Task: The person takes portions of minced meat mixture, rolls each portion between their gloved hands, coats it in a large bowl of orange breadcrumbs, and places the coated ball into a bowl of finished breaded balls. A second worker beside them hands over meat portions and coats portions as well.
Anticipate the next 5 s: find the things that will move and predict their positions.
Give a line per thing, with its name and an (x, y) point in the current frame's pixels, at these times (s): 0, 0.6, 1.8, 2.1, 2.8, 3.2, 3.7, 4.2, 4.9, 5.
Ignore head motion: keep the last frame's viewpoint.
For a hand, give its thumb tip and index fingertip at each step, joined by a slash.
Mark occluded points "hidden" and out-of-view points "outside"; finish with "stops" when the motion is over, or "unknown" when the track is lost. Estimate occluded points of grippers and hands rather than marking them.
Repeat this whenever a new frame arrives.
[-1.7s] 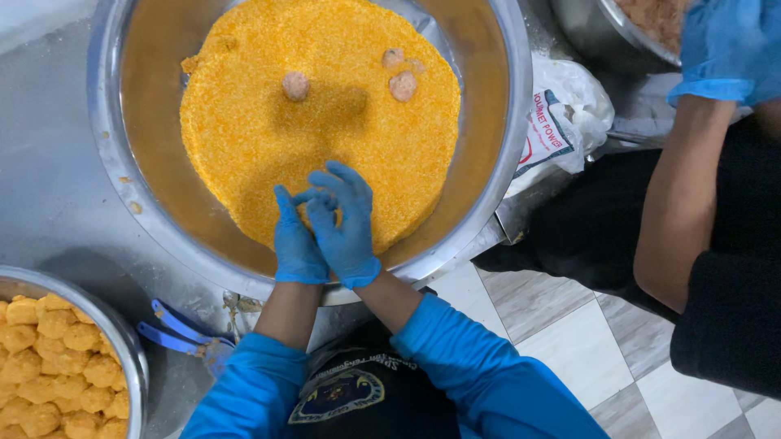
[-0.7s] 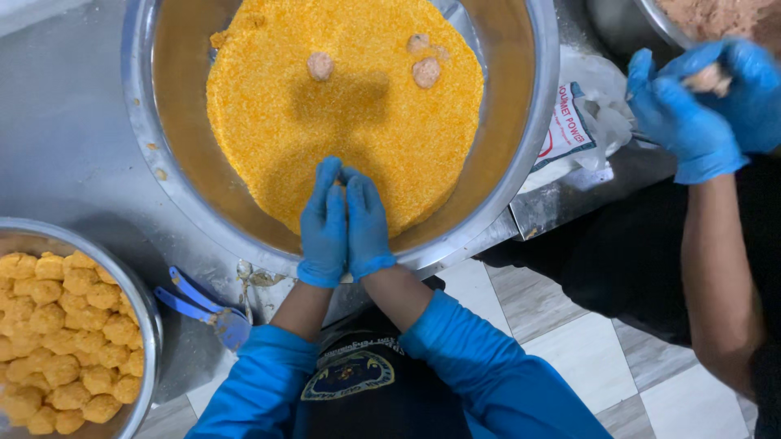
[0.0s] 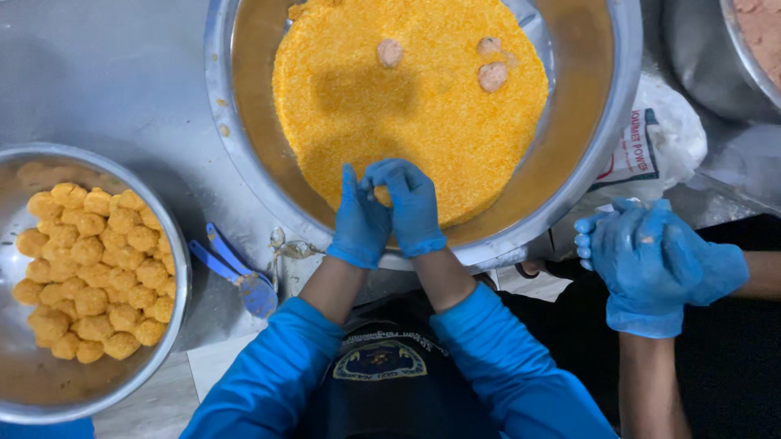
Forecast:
breaded meat ball: (382, 195) (164, 220) hidden hidden hidden hidden hidden hidden hidden hidden
minced meat ball: (492, 77) (492, 77) (492, 77) (492, 77) (457, 108) (438, 124) hidden hidden (395, 150) (405, 147)
left hand: (347, 168)/(383, 160) (145, 200)/(156, 193) (381, 159)/(351, 124) (449, 132)/(441, 112) (397, 184)/(387, 169) (358, 153)/(338, 134) (351, 143)/(353, 137) (356, 139)/(350, 134) (385, 126)/(402, 136) (397, 134)/(404, 144)
right hand: (388, 162)/(377, 180) (361, 221)/(361, 202) (439, 128)/(482, 127) (464, 118)/(443, 126) (455, 82)/(476, 61) (421, 134)/(440, 113) (414, 132)/(425, 141) (383, 134)/(385, 111) (422, 136)/(415, 132) (433, 148)/(412, 142)

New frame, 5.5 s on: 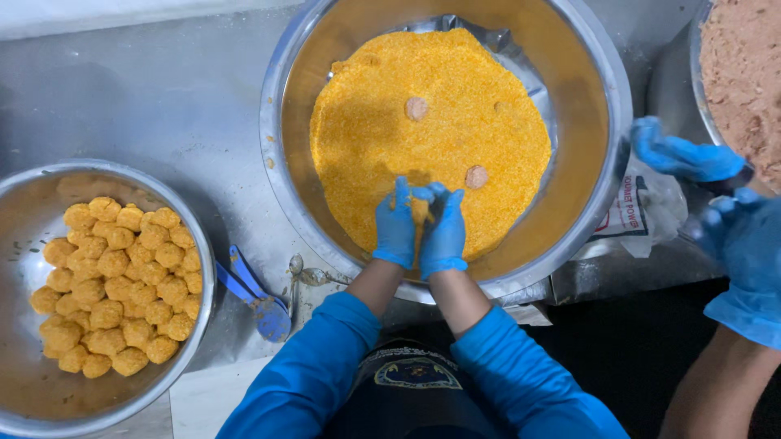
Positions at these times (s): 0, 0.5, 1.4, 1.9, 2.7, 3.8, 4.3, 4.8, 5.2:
minced meat ball: (421, 207) (425, 214) (428, 209) (421, 215) hidden (100, 316) hidden hidden hidden
left hand: (400, 185)/(422, 190) (401, 178)/(423, 189) (409, 181)/(427, 189) (395, 186)/(421, 182) (422, 198)/(428, 185) (57, 303)/(65, 299) (91, 264)/(102, 250) (402, 220)/(389, 200) (429, 205)/(418, 190)
right hand: (458, 194)/(433, 188) (463, 195)/(436, 186) (462, 198)/(439, 191) (445, 196)/(417, 193) (468, 207)/(442, 193) (405, 233)/(405, 202) (395, 257)/(402, 219) (471, 181)/(484, 188) (449, 188)/(433, 185)

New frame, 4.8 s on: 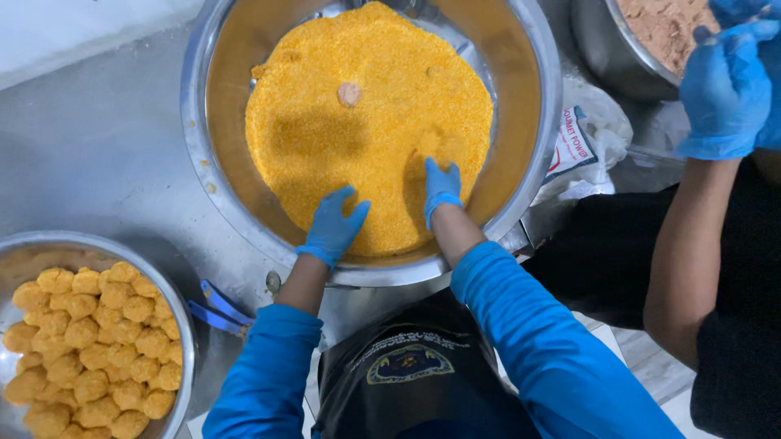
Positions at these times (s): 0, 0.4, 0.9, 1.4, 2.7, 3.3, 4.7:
minced meat ball: hidden hidden hidden (366, 178) (379, 192) (380, 190) (118, 306)
left hand: (368, 205)/(350, 188) (390, 183)/(377, 172) (368, 178)/(344, 163) (342, 166)/(366, 161) (354, 184)/(374, 168) (347, 173)/(362, 159) (102, 289)/(105, 285)
right hand: (424, 149)/(440, 153) (406, 162)/(390, 163) (379, 129)/(383, 85) (379, 154)/(374, 150) (398, 170)/(366, 171) (391, 155)/(376, 175) (390, 175)/(385, 179)

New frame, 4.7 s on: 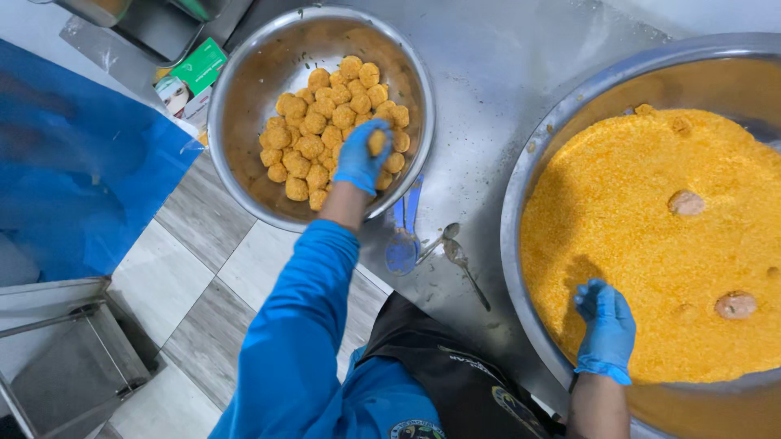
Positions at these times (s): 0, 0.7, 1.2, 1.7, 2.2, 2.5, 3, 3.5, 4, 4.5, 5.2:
minced meat ball: (686, 204) (686, 204) (686, 204) (686, 204) hidden hidden hidden (579, 258) (591, 274) (593, 285) (611, 301)
left hand: (376, 119)/(380, 118) (471, 168)/(481, 159) (574, 248)/(576, 215) (593, 257)/(585, 248) (599, 254)/(598, 231) (596, 230)/(597, 211) (598, 222)/(583, 212) (592, 227)/(605, 238) (588, 243)/(604, 253) (586, 249)/(601, 270) (627, 285)/(635, 286)
right hand: (605, 291)/(595, 286) (608, 262)/(643, 257) (598, 242)/(637, 230) (613, 258)/(605, 257) (610, 247)/(626, 255) (678, 196)/(705, 195) (605, 223)/(631, 206) (578, 280)/(612, 266) (631, 277)/(613, 265) (631, 296)/(629, 278) (644, 303)/(618, 277)

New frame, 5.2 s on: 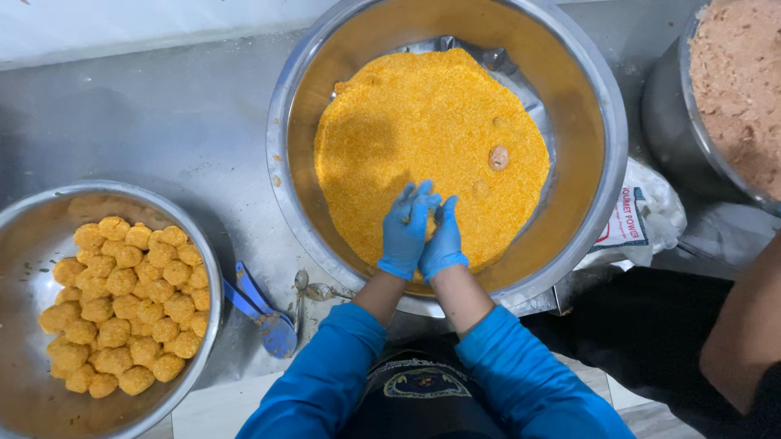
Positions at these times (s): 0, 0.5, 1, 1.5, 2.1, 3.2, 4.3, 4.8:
minced meat ball: (428, 219) (426, 219) (420, 222) (408, 219) (429, 221) (247, 234) hidden hidden
left hand: (423, 202)/(434, 196) (418, 197)/(428, 197) (401, 194)/(415, 184) (384, 195)/(412, 186) (415, 202)/(416, 182) (218, 214)/(224, 205) (413, 236)/(405, 221) (422, 243)/(412, 215)
right hand: (451, 200)/(424, 198) (445, 197)/(421, 196) (442, 195)/(416, 199) (436, 189)/(411, 204) (452, 195)/(428, 196) (448, 182)/(429, 192) (406, 241)/(417, 225) (484, 229)/(484, 208)

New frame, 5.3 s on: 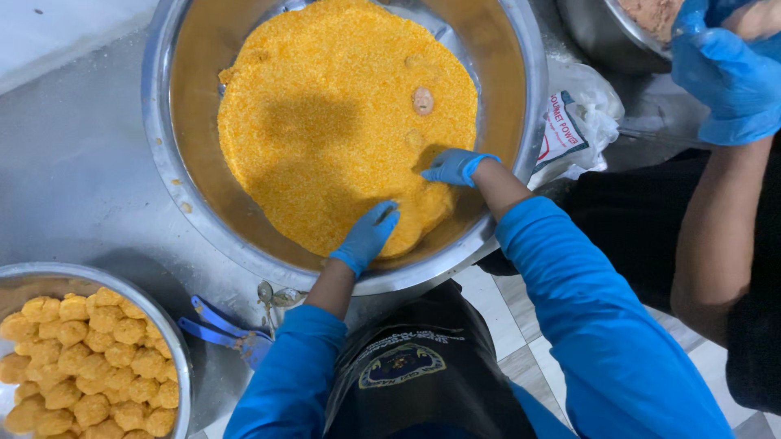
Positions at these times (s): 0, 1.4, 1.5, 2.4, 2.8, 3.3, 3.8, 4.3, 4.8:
minced meat ball: hidden (357, 203) (350, 204) (346, 207) stops
left hand: (395, 217)/(386, 203) (349, 182)/(362, 183) (363, 190)/(361, 183) (327, 183)/(358, 184) (322, 189)/(352, 180) (325, 190)/(355, 182) (314, 191)/(345, 180) (324, 189)/(355, 179) (325, 188)/(349, 175)
right hand: (416, 179)/(429, 172) (389, 175)/(369, 178) (388, 173)/(363, 174) (362, 189)/(355, 184) (370, 181)/(349, 184) (356, 187)/(351, 191) (364, 174)/(347, 193) (360, 182)/(350, 195) (361, 175)/(349, 195)

